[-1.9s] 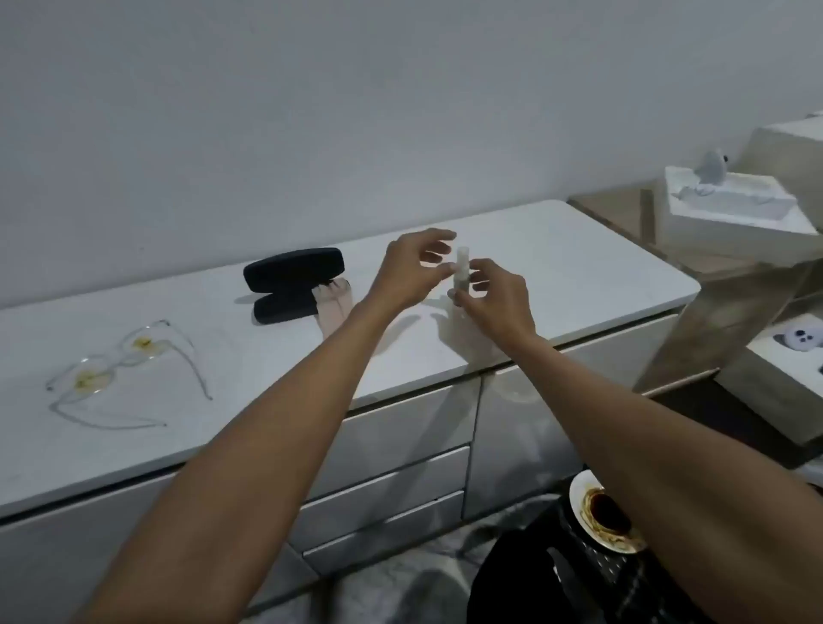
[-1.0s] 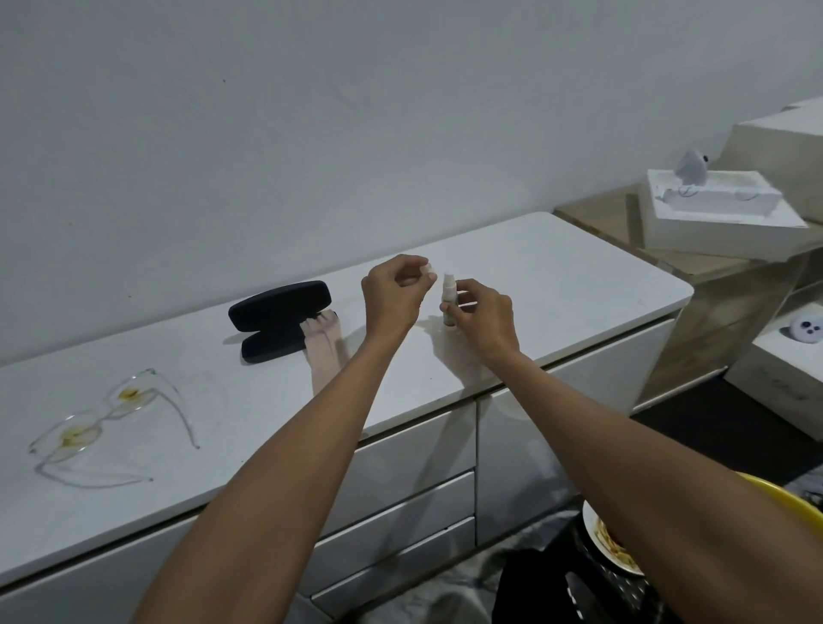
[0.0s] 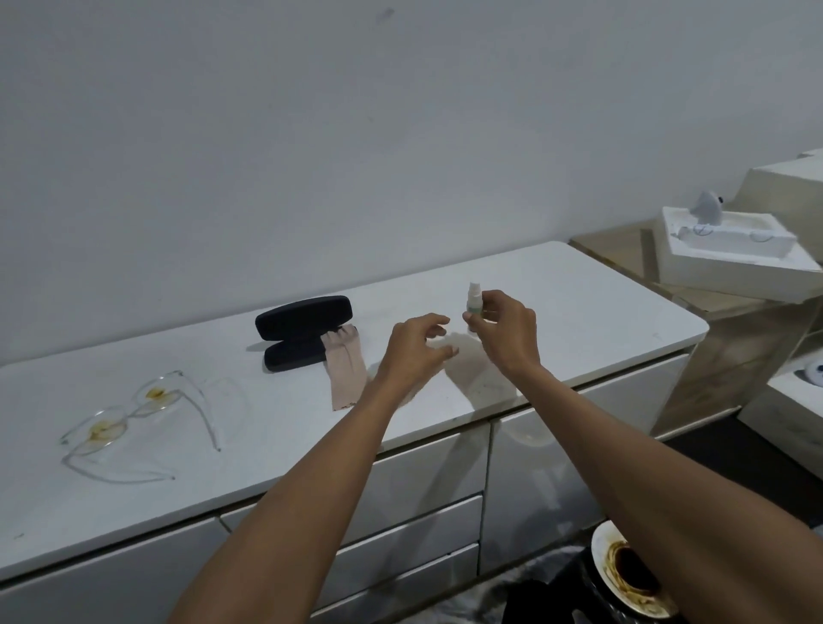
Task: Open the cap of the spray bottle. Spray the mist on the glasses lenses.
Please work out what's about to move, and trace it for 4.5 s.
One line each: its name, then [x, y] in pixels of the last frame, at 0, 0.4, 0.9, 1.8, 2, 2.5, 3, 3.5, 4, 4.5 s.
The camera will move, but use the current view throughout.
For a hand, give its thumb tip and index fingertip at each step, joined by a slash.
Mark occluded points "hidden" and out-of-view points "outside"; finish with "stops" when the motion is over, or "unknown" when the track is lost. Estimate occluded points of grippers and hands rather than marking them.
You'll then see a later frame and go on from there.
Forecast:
small spray bottle with green label: [475, 306] [352, 291] [216, 347] [244, 351] [228, 365] [190, 358] [184, 364] [181, 361] [180, 363] [194, 361]
clear-framed glasses: [129, 413] [129, 413] [129, 413] [110, 397] [113, 378] [122, 368] [134, 370] stops
left hand: [455, 351]/[447, 323] [297, 329]/[293, 311] [41, 463]/[72, 419] [54, 426]/[46, 417] [53, 410]/[42, 400] [53, 398]/[46, 391] [60, 396]/[54, 390] stops
right hand: [467, 314]/[474, 304] [342, 298]/[354, 248] [207, 358]/[207, 304] [238, 367]/[231, 319] [228, 379]/[206, 338] [186, 361]/[166, 328] [179, 370]/[156, 335] [177, 364]/[161, 329] [176, 361]/[156, 323] [189, 358]/[180, 338]

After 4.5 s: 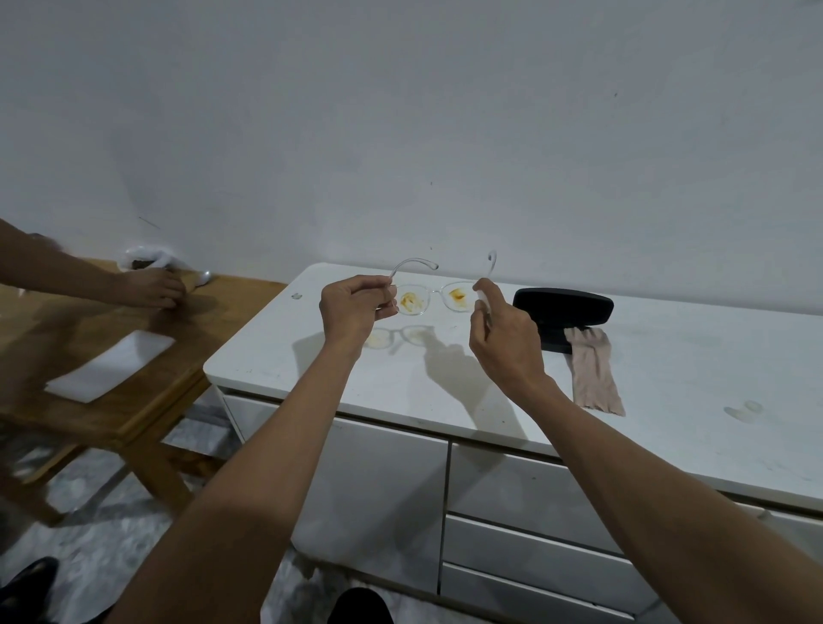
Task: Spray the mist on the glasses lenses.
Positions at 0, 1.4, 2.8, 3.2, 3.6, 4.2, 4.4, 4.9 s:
small spray bottle with green label: [484, 309] [436, 310] [486, 300] [493, 293] [486, 291] [451, 293] stops
clear-framed glasses: [435, 296] [433, 289] [429, 261] [432, 258] [433, 257] [438, 254] stops
left hand: [393, 293]/[389, 287] [390, 292]/[386, 285] [383, 265]/[379, 257] [385, 260]/[379, 253] [388, 259]/[382, 252] [393, 256]/[388, 249] stops
right hand: [483, 305]/[479, 285] [432, 303]/[426, 282] [480, 289]/[481, 258] [488, 285]/[486, 261] [482, 280]/[483, 259] [446, 290]/[443, 264] stops

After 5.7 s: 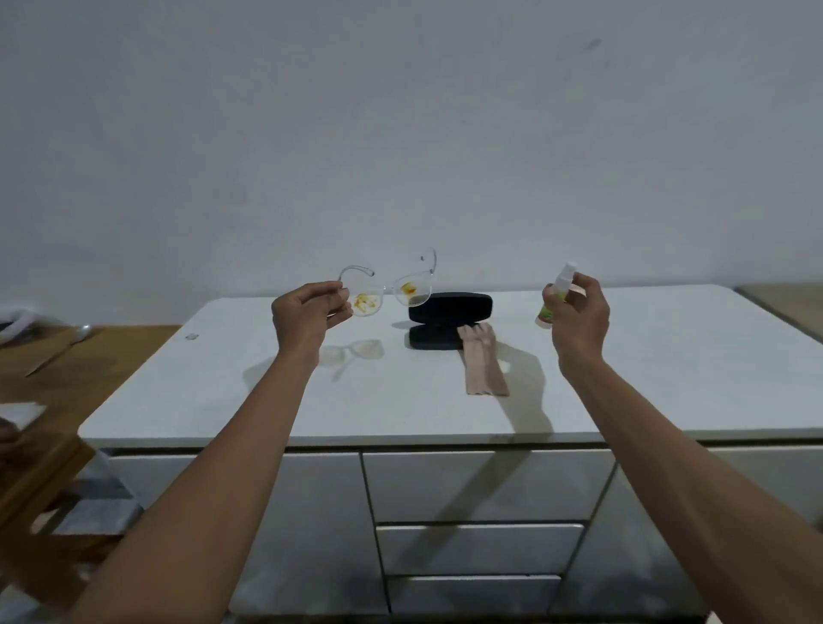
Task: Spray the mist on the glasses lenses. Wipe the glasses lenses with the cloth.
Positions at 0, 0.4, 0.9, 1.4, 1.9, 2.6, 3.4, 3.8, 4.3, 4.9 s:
small spray bottle with green label: [557, 293] [642, 332] [644, 343] [645, 354] stops
clear-framed glasses: [387, 292] [424, 302] [426, 305] [402, 311] [400, 318] [409, 311] [416, 302] [399, 312] [415, 299] [403, 300]
beige cleaning cloth: [482, 359] [482, 359] [482, 359] [482, 359] [479, 351] [428, 314] [433, 304] [419, 328] [437, 302] [429, 323]
left hand: [347, 298]/[341, 291] [385, 304]/[379, 299] [387, 310]/[382, 303] [362, 318]/[356, 312] [360, 323]/[355, 318] [368, 317]/[364, 312] [377, 309]/[372, 303] [357, 316]/[354, 309] [373, 303]/[371, 297] [358, 302]/[357, 294]
right hand: [552, 287]/[565, 278] [631, 334]/[644, 320] [634, 325]/[681, 300] [483, 371]/[480, 377] [479, 363]/[474, 376] [437, 301]/[432, 317] [442, 288]/[444, 280] [425, 315]/[424, 313] [450, 288]/[452, 280] [435, 308]/[433, 306]

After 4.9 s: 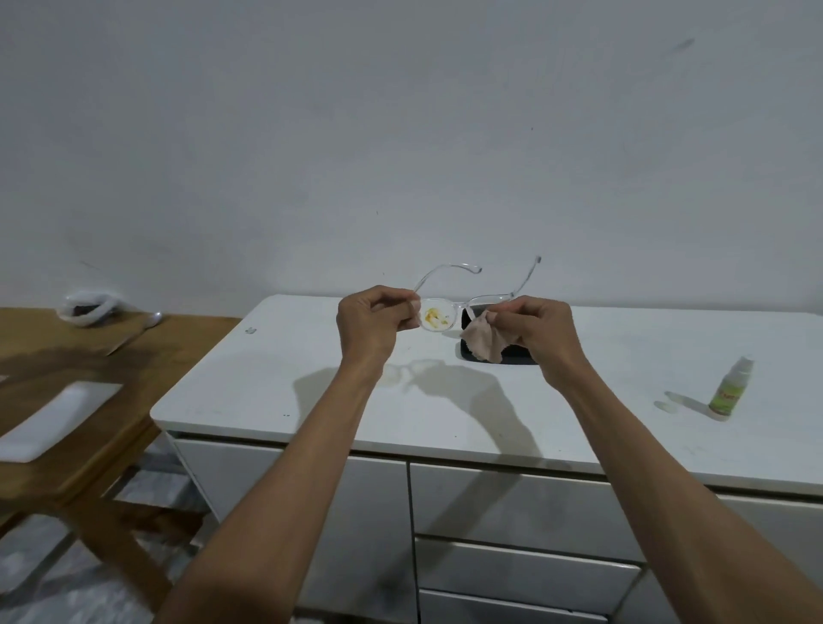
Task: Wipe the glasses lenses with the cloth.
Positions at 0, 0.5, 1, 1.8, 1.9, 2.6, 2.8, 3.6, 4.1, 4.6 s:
clear-framed glasses: [460, 310] [483, 296] [467, 305] [481, 305] [481, 301] [462, 310] [459, 307] [440, 288] [442, 291] [446, 295]
beige cleaning cloth: [485, 336] [503, 296] [482, 318] [501, 303] [501, 297] [488, 330] [485, 321] [425, 327] [423, 331] [427, 335]
left hand: [415, 310]/[414, 302] [440, 305]/[436, 299] [426, 309]/[421, 305] [433, 314]/[430, 312] [436, 311]/[434, 310] [416, 316]/[414, 313] [415, 313]/[413, 310] [397, 304]/[395, 302] [404, 314]/[400, 312] [407, 318]/[405, 315]
right hand: [493, 320]/[491, 318] [517, 285]/[525, 280] [489, 304]/[491, 303] [517, 289]/[524, 289] [515, 287]/[524, 285] [488, 310]/[489, 309] [492, 299]/[489, 296] [442, 306]/[436, 303] [438, 309]/[426, 300] [443, 317]/[434, 304]

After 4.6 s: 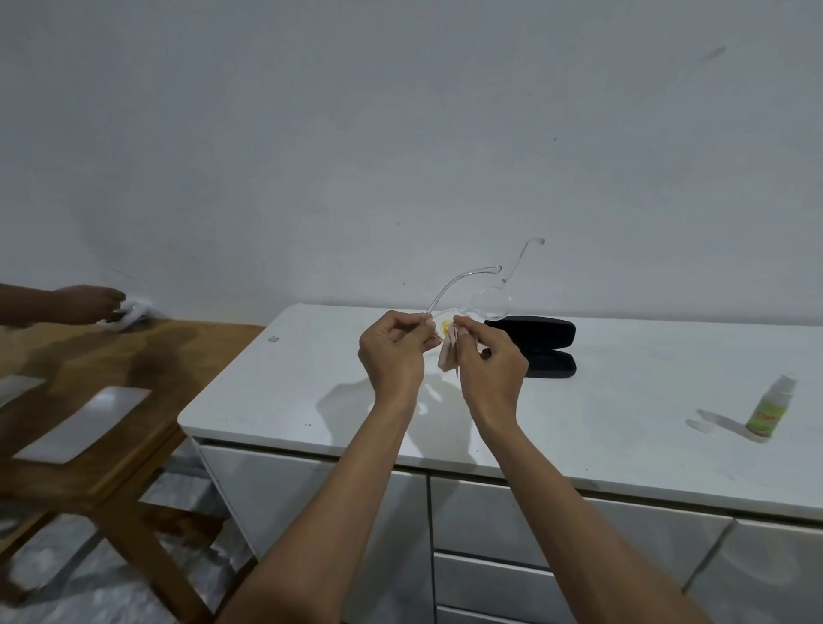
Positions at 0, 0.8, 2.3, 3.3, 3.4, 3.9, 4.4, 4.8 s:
clear-framed glasses: [469, 308] [462, 299] [486, 294] [479, 292] [477, 290] [447, 305] [468, 289] [458, 286]
beige cleaning cloth: [449, 347] [444, 341] [456, 318] [450, 320] [448, 320] [422, 343] [441, 320] [433, 314]
left hand: [430, 331]/[427, 328] [425, 328]/[422, 325] [445, 319]/[441, 318] [435, 319]/[432, 321] [433, 319]/[432, 320] [402, 325]/[400, 317] [424, 319]/[421, 321] [411, 325]/[414, 320]
right hand: [466, 330]/[457, 316] [455, 326]/[451, 314] [464, 311]/[468, 314] [458, 308]/[463, 313] [457, 305]/[463, 309] [422, 327]/[428, 336] [454, 312]/[461, 319] [430, 306]/[439, 317]

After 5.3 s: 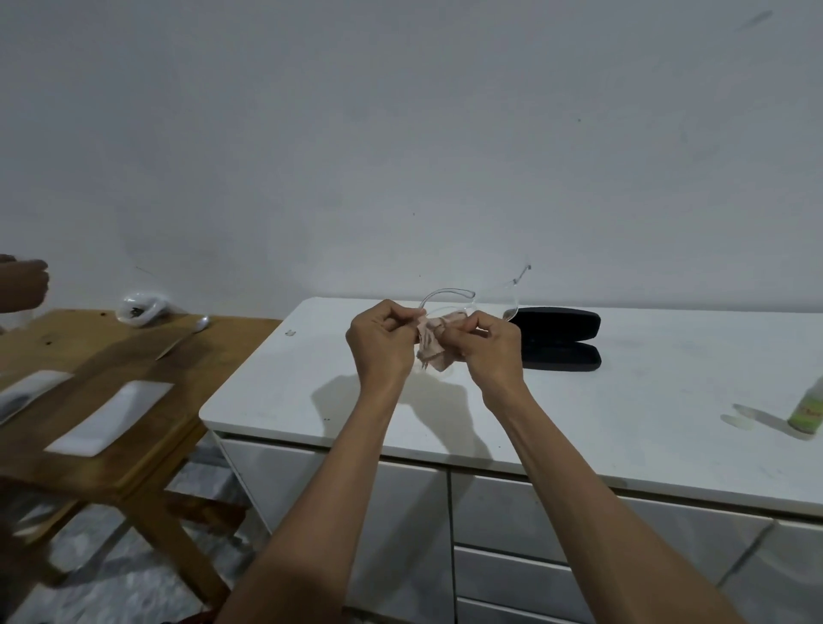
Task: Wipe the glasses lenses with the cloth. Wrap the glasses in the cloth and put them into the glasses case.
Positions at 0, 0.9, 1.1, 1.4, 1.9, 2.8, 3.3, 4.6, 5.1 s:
clear-framed glasses: [471, 309] [390, 317] [385, 324] [386, 344] [389, 350] [404, 352] stops
beige cleaning cloth: [440, 340] [478, 345] [499, 343] [503, 346] [505, 346] [589, 318] [571, 338] [563, 330] [558, 411]
left hand: [411, 332]/[419, 322] [362, 327]/[364, 323] [346, 343]/[351, 340] [347, 363]/[351, 358] [344, 370]/[355, 347] [569, 292]/[573, 294] [568, 283]/[574, 295] [518, 297]/[522, 295] [514, 442]/[522, 438]
right hand: [443, 340]/[456, 346] [492, 332]/[494, 329] [510, 329]/[519, 309] [513, 334]/[505, 326] [510, 330]/[502, 328] [589, 296]/[592, 295] [580, 284]/[588, 296] [627, 302]/[622, 302] [624, 447]/[612, 448]

